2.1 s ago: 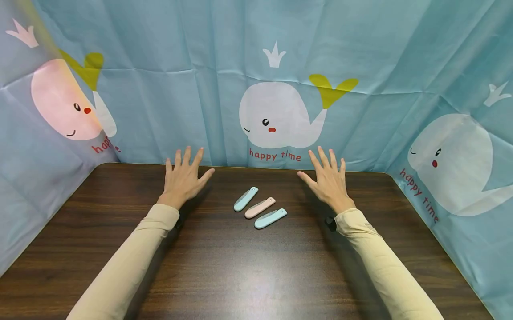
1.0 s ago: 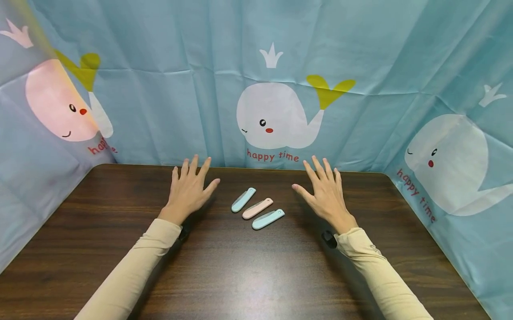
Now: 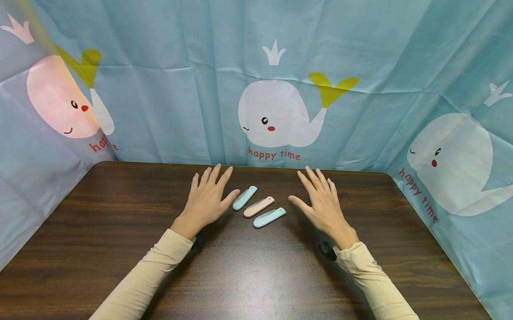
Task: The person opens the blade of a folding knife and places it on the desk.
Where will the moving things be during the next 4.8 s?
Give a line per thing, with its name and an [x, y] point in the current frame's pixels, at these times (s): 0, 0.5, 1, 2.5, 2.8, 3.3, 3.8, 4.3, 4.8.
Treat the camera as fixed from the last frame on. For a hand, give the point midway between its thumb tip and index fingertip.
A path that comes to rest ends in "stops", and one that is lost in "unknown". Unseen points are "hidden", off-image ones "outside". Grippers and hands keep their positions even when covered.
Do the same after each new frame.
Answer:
light blue folding knife: [269, 217] [269, 217] [269, 217] [271, 220] [272, 222] [271, 224] [270, 219] [270, 211] [271, 204]
left hand: [229, 180] [240, 187] [247, 194] [253, 225] [253, 227] [252, 230] [251, 224] [252, 214] [256, 202]

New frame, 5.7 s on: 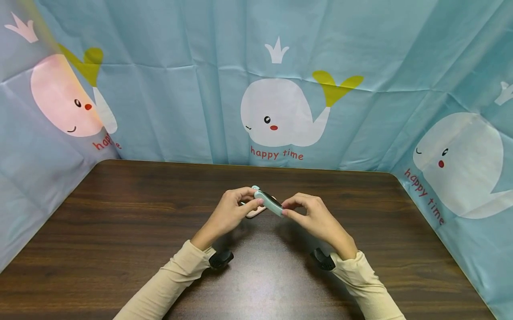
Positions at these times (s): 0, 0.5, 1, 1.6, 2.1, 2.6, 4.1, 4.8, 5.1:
light blue folding knife: [270, 204] [273, 212] [274, 216] [273, 215] [272, 214] [274, 218] [270, 217] [269, 212] [267, 206]
left hand: [260, 203] [264, 209] [264, 214] [262, 215] [260, 215] [264, 215] [259, 213] [257, 211] [253, 206]
right hand: [277, 212] [273, 212] [270, 214] [272, 212] [268, 210] [268, 213] [274, 210] [279, 204] [287, 200]

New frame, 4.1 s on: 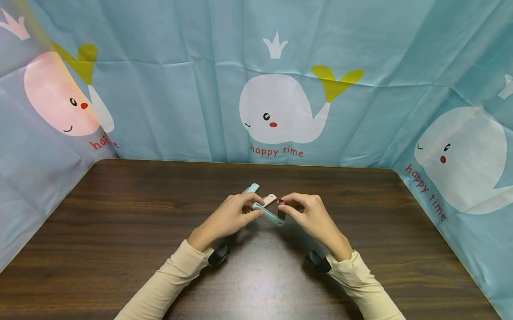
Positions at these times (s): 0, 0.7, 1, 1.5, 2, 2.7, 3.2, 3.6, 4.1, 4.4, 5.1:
light blue folding knife: [270, 215] [269, 210] [267, 205] [268, 206] [267, 209] [267, 209] [265, 201] [263, 194] [264, 188] [265, 189] [273, 196]
left hand: [259, 212] [256, 210] [252, 204] [254, 204] [256, 209] [256, 210] [254, 201] [250, 193] [249, 187] [251, 190] [255, 202]
right hand: [273, 208] [279, 203] [287, 198] [285, 199] [283, 200] [283, 205] [291, 198] [295, 194] [296, 191] [297, 189] [303, 185]

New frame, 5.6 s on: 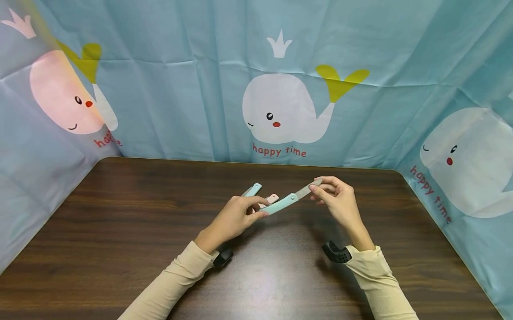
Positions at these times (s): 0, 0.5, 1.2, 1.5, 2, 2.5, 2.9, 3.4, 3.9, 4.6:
light blue folding knife: [281, 204] [296, 205] [303, 197] [304, 197] [309, 200] stops
left hand: [264, 213] [277, 220] [288, 212] [291, 212] [292, 213] [278, 211] [261, 209] [253, 213] stops
right hand: [309, 184] [313, 184] [314, 179] [315, 180] [320, 182] [319, 185] [319, 184] [320, 184] [318, 185] [311, 181]

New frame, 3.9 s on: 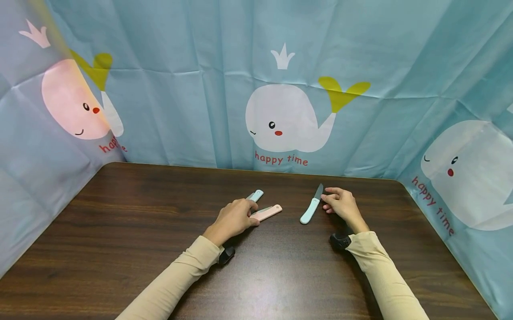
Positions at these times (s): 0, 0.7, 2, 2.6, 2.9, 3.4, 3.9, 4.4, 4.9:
pink folding knife: [266, 212] [269, 215] [273, 219] [269, 222] stops
left hand: [254, 219] [254, 221] [259, 223] [262, 227] [265, 227] [263, 226] [260, 226] stops
right hand: [319, 193] [313, 189] [290, 201] [273, 220] [273, 223] [274, 218] [272, 219] [270, 223] [277, 214]

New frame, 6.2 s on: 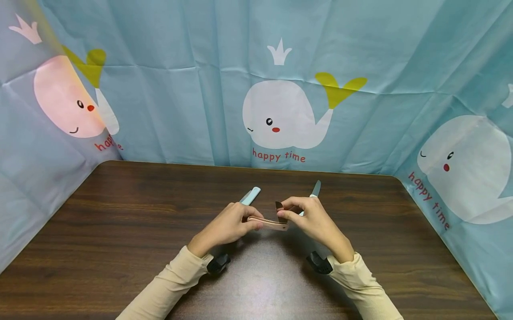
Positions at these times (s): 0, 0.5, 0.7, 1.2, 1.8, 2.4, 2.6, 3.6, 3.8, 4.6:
pink folding knife: [269, 223] [267, 217] [265, 214] [262, 210] [263, 211] [261, 204] [261, 202] [262, 202] [263, 203] [270, 204]
left hand: [259, 226] [255, 219] [254, 216] [250, 212] [251, 212] [248, 205] [248, 202] [247, 205] [247, 206] [250, 212]
right hand: [273, 215] [281, 208] [284, 206] [286, 205] [287, 205] [291, 204] [292, 204] [293, 205] [294, 203] [299, 191]

